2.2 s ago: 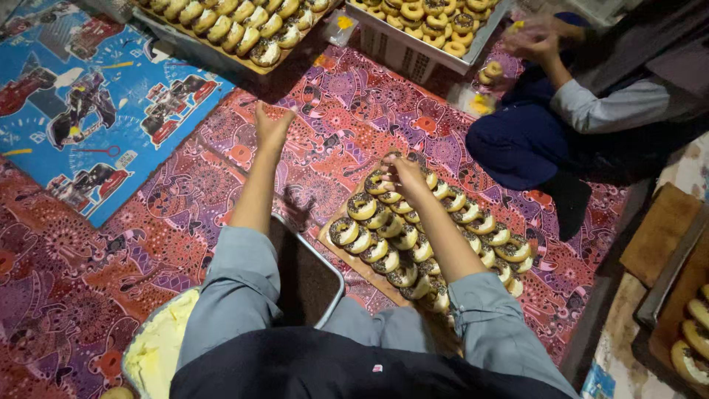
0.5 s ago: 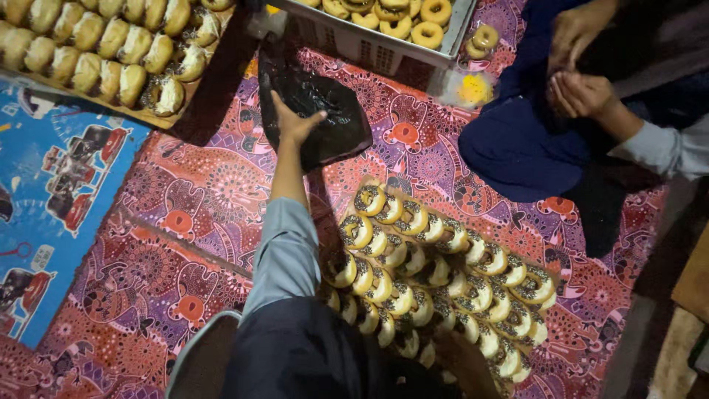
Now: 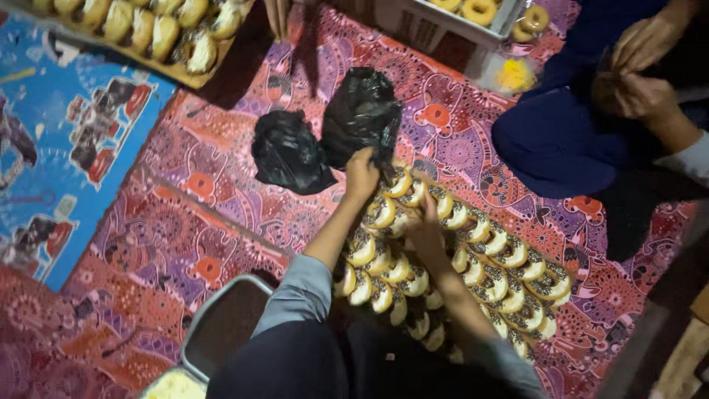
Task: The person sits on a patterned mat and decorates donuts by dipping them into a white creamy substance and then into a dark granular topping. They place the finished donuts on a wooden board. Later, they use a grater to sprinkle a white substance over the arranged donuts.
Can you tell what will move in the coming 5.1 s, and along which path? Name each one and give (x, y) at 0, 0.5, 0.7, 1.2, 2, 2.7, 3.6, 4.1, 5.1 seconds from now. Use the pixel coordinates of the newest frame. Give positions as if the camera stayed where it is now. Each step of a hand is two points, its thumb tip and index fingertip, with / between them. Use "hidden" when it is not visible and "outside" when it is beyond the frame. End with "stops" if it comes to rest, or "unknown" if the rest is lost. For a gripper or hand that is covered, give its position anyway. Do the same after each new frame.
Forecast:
black plastic bag: (289, 152) (288, 152) (299, 188) (290, 205) (239, 193) (357, 323) outside outside outside
black plastic bag: (361, 115) (349, 145) (347, 144) (339, 138) (324, 158) outside outside outside outside
left hand: (371, 163)/(373, 152) (301, 174)/(262, 151) (320, 226)/(302, 203) (294, 206)/(251, 193) (253, 212)/(240, 216) (326, 293)/(323, 279) outside outside outside
right hand: (405, 222)/(415, 196) (376, 179)/(382, 168) (385, 166)/(383, 160) (380, 141)/(380, 142) (367, 115)/(371, 118) outside outside outside outside

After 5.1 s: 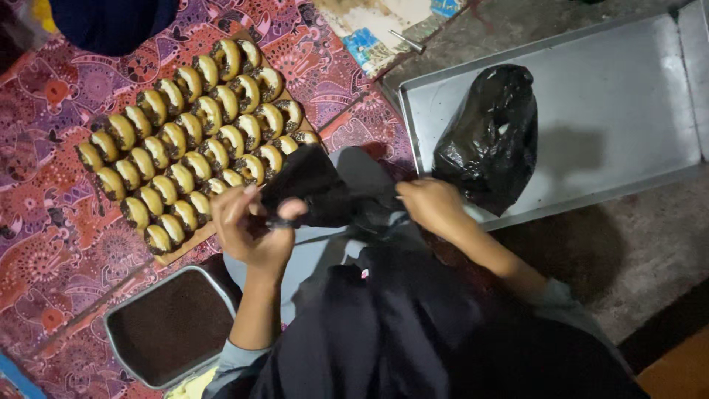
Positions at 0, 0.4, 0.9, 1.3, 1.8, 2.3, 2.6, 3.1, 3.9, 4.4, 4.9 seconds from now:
black plastic bag: (327, 191) (358, 193) (346, 217) (336, 224) (339, 231) (374, 199) (413, 100) (430, 84) stops
black plastic bag: (489, 139) (489, 139) (489, 139) (489, 139) (489, 139) (489, 139) (489, 139) (489, 139) (512, 132) (490, 132) (512, 127)
metal hand grater: hidden hidden hidden hidden (390, 237) (439, 146) (488, 114) (498, 70) (464, 143) (406, 137) (409, 118)
left hand: (304, 201)/(260, 186) (301, 223)/(300, 172) (330, 249)/(361, 199) (317, 268)/(340, 233) (305, 260)/(313, 233) (330, 168)/(354, 133) (415, 17)/outside (488, 97)/(505, 90) (446, 176)/(468, 186) (429, 161)/(421, 155) (431, 144)/(413, 132)
right hand: (404, 198)/(405, 195) (457, 210)/(451, 202) (425, 241)/(424, 234) (392, 262)/(393, 256) (428, 238)/(425, 230) (522, 177)/(516, 174) (570, 175)/(566, 167) (470, 174)/(463, 168) (469, 168)/(472, 152) (470, 149)/(472, 146) (473, 158)/(484, 148)

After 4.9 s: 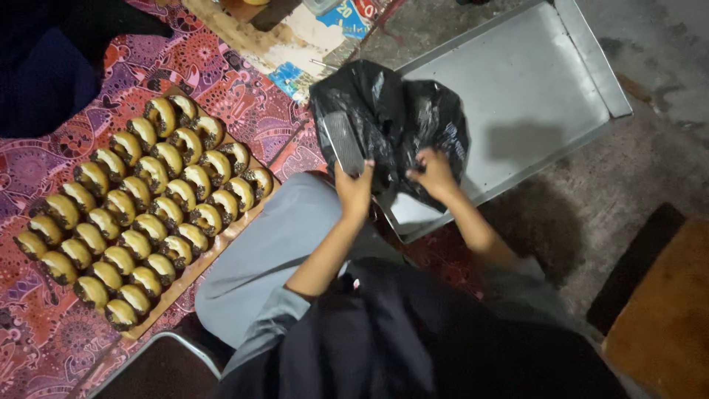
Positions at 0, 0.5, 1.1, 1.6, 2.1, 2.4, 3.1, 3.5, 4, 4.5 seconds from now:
black plastic bag: (434, 133) (426, 128) (435, 134) (433, 103) (439, 121) (427, 138) (430, 139) (428, 135) stops
metal hand grater: (346, 145) (366, 175) (359, 180) (353, 167) (349, 166) (353, 176) (366, 188) (376, 189) stops
left hand: (371, 163)/(353, 157) (393, 200)/(370, 181) (386, 203)/(369, 186) (380, 193)/(367, 185) (379, 191)/(367, 191) (383, 203)/(369, 195) (392, 213)/(379, 203) (399, 218)/(384, 200) stops
right hand: (411, 167)/(418, 156) (402, 167)/(399, 169) (455, 132)/(459, 120) (428, 70)/(436, 54) (418, 121)/(416, 111) (413, 168)/(415, 162) (415, 179)/(414, 173) (422, 197)/(414, 170) (407, 165)/(410, 150) (414, 173)/(412, 168)

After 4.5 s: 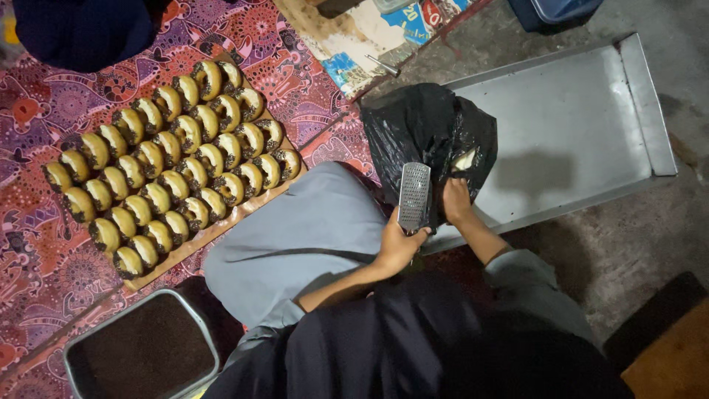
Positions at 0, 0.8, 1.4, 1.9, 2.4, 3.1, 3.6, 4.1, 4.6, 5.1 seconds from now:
black plastic bag: (470, 150) (473, 157) (474, 165) (474, 166) (477, 167) (480, 169) (478, 165) (391, 222) stops
metal hand grater: (414, 197) (413, 198) (407, 195) (403, 191) (394, 190) (391, 192) (387, 191) (472, 211) (408, 244) (211, 317)
block of white cheese: hidden hidden (456, 199) (458, 196) (460, 194) (458, 194) (454, 193) (596, 186) (429, 200) (426, 167)
left hand: (428, 229)/(418, 210) (431, 229)/(421, 209) (427, 226)/(417, 208) (422, 222)/(412, 209) (417, 220)/(407, 210) (412, 222)/(401, 212) (409, 221)/(399, 211) (458, 247)/(458, 223) (389, 268)/(391, 255) (242, 315)/(245, 321)
right hand: (447, 187)/(446, 181) (439, 190)/(432, 178) (445, 190)/(438, 182) (446, 189)/(452, 178) (458, 185)/(457, 176) (455, 185)/(453, 179) (465, 188)/(462, 177) (565, 195)/(589, 176) (436, 191)/(427, 193) (437, 164)/(423, 153)

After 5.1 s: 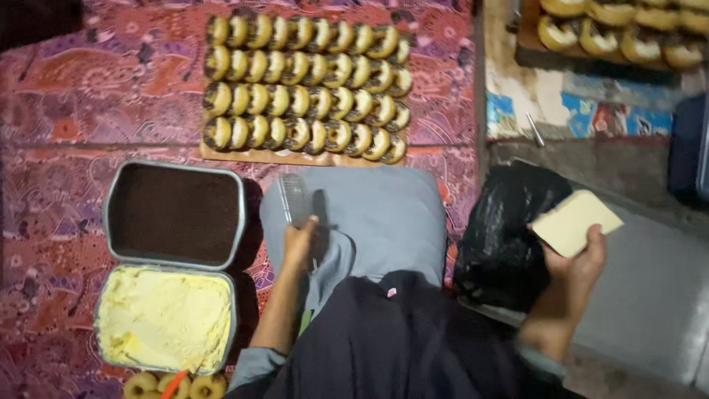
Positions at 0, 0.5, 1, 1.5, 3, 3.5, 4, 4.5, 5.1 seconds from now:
metal hand grater: (294, 201) (169, 164) (191, 162) (185, 175) (226, 97) (227, 101) (256, 116) (254, 98) (271, 93)
block of white cheese: (575, 223) (396, 191) (424, 141) (424, 136) (220, 78) (234, 81) (256, 71) (243, 71) (267, 73)
left hand: (315, 218)/(313, 224) (193, 165)/(198, 168) (201, 171)/(201, 174) (201, 184)/(196, 186) (236, 110)/(243, 115) (239, 112)/(244, 113) (260, 133)/(266, 135) (265, 114)/(270, 117) (279, 110)/(282, 116)
right hand: (591, 228)/(582, 208) (398, 194)/(395, 184) (429, 129)/(419, 126) (421, 132)/(425, 126) (224, 84)/(223, 58) (236, 87)/(237, 61) (255, 72)/(257, 47) (246, 77)/(244, 52) (267, 72)/(271, 47)

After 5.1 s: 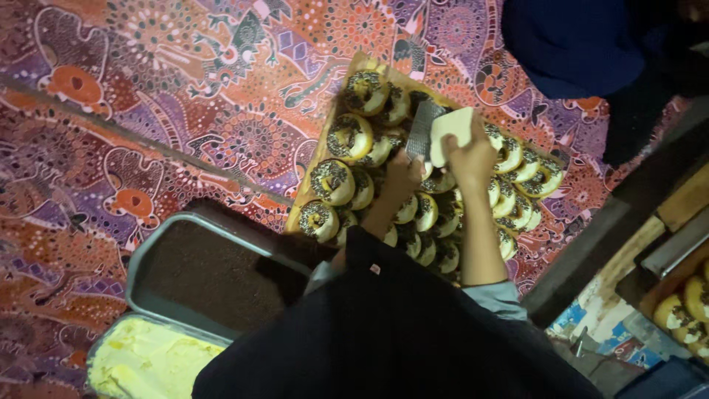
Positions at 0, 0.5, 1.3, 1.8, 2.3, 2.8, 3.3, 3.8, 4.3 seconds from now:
metal hand grater: (422, 131) (398, 120) (418, 155) (420, 157) (439, 149) (438, 190) (445, 164) (464, 168) (455, 185)
block of white cheese: (450, 134) (424, 116) (454, 129) (440, 127) (462, 151) (472, 141) (470, 139) (499, 173) (482, 146)
left hand: (419, 160)/(415, 164) (400, 147)/(402, 153) (415, 184)/(412, 185) (418, 182)/(417, 178) (434, 173)/(431, 174) (432, 213)/(431, 208) (445, 188)/(442, 185) (457, 195)/(451, 198) (452, 209)/(447, 207)
right hand: (451, 136)/(478, 109) (423, 121)/(446, 90) (452, 131)/(479, 109) (440, 128)/(459, 105) (466, 153)/(487, 135) (474, 145)/(498, 124) (468, 143)/(491, 121) (501, 174)/(526, 157) (487, 148)/(508, 130)

